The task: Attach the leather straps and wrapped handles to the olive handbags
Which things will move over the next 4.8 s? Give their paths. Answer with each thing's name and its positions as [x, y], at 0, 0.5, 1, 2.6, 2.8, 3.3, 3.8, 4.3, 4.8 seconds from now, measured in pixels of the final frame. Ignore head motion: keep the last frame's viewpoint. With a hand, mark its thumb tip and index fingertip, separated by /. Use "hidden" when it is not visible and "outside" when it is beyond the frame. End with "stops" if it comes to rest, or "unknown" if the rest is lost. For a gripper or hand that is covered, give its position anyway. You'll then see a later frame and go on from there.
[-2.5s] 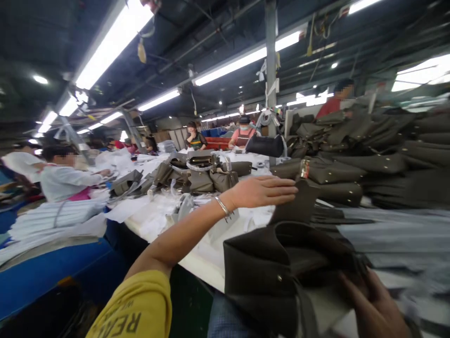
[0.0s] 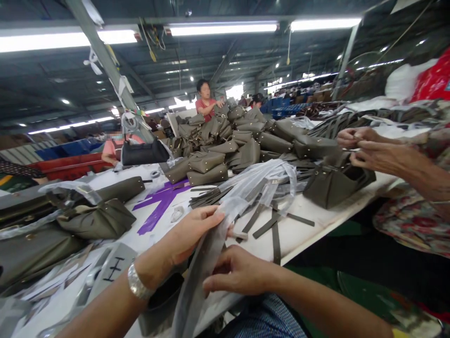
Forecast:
olive handbag with gold clasp: [337, 183] [337, 183] [337, 183] [333, 169] [326, 174] [278, 206] [280, 215] stops
plastic-wrapped olive leather strap: [205, 258] [190, 222] [256, 206] hidden hidden hidden hidden hidden hidden
right hand: [207, 275]/[204, 284] [239, 210]/[232, 213] [234, 204]/[234, 214] unknown

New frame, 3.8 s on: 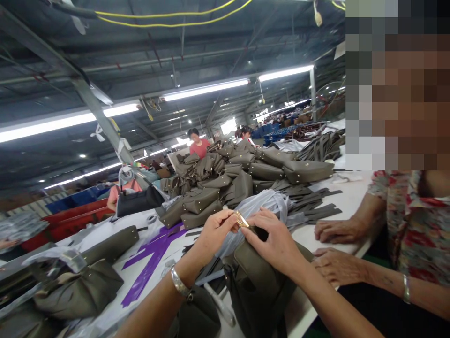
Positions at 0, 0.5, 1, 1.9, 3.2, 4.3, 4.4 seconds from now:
left hand: [239, 216]/[241, 228] [243, 222]/[246, 216] [241, 220]/[246, 215] [234, 216]/[237, 219] [235, 221]/[237, 215] [241, 221]/[235, 226] [240, 221]/[235, 225]
right hand: [244, 228]/[242, 233] [245, 228]/[241, 230] [246, 227]/[242, 226] [245, 229]/[242, 229] [245, 227]/[242, 228] [241, 231]/[239, 220] [240, 236]/[239, 216]

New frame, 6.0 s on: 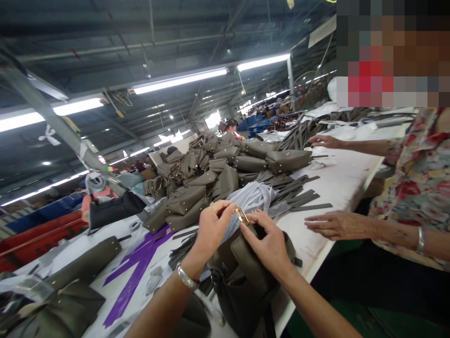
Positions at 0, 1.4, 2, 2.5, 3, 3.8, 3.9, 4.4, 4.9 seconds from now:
olive handbag with gold clasp: [246, 274] [274, 264] [260, 271] [269, 264] [288, 251] [289, 251] [288, 253] [272, 268] [249, 286]
left hand: [234, 206]/[236, 212] [257, 210]/[263, 207] [248, 214]/[252, 214] [253, 207]/[254, 211] [252, 217]/[253, 216] [251, 217]/[247, 220] [251, 215]/[247, 219] [247, 209]/[248, 214] [226, 214]/[235, 225]
right hand: [244, 226]/[244, 222] [258, 214]/[259, 214] [253, 226]/[258, 199] [260, 218]/[265, 197] [259, 223]/[262, 201] [255, 226]/[257, 205] [254, 226]/[257, 205] [257, 226]/[259, 206] [251, 231]/[250, 213]

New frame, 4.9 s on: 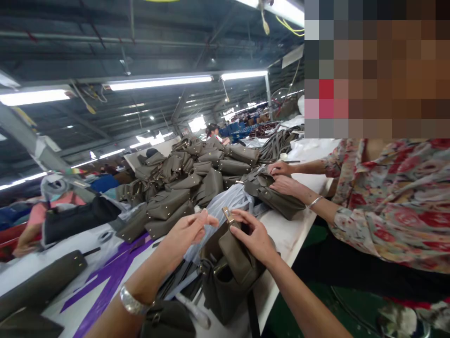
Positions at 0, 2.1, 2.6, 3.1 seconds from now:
olive handbag with gold clasp: [232, 268] [256, 176] [250, 177] [250, 177]
plastic-wrapped olive leather strap: hidden [205, 267] [200, 274] [192, 299]
right hand: [234, 226]/[233, 210] [237, 193]/[236, 195] [217, 273]/[214, 278] outside/[169, 315]

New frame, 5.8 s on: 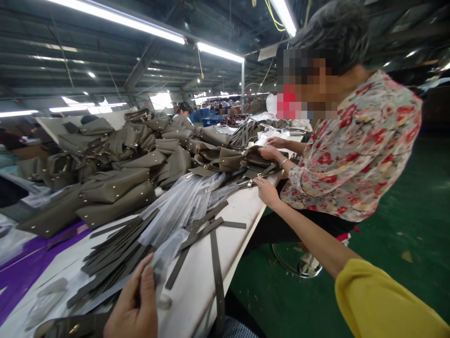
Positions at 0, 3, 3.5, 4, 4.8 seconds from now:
plastic-wrapped olive leather strap: [165, 255] hidden [183, 240] [182, 240] [179, 240]
right hand: [255, 187]/[249, 182] [254, 173]/[254, 175] [252, 170]/[254, 170] [251, 165]/[253, 163] [251, 171]/[254, 169]

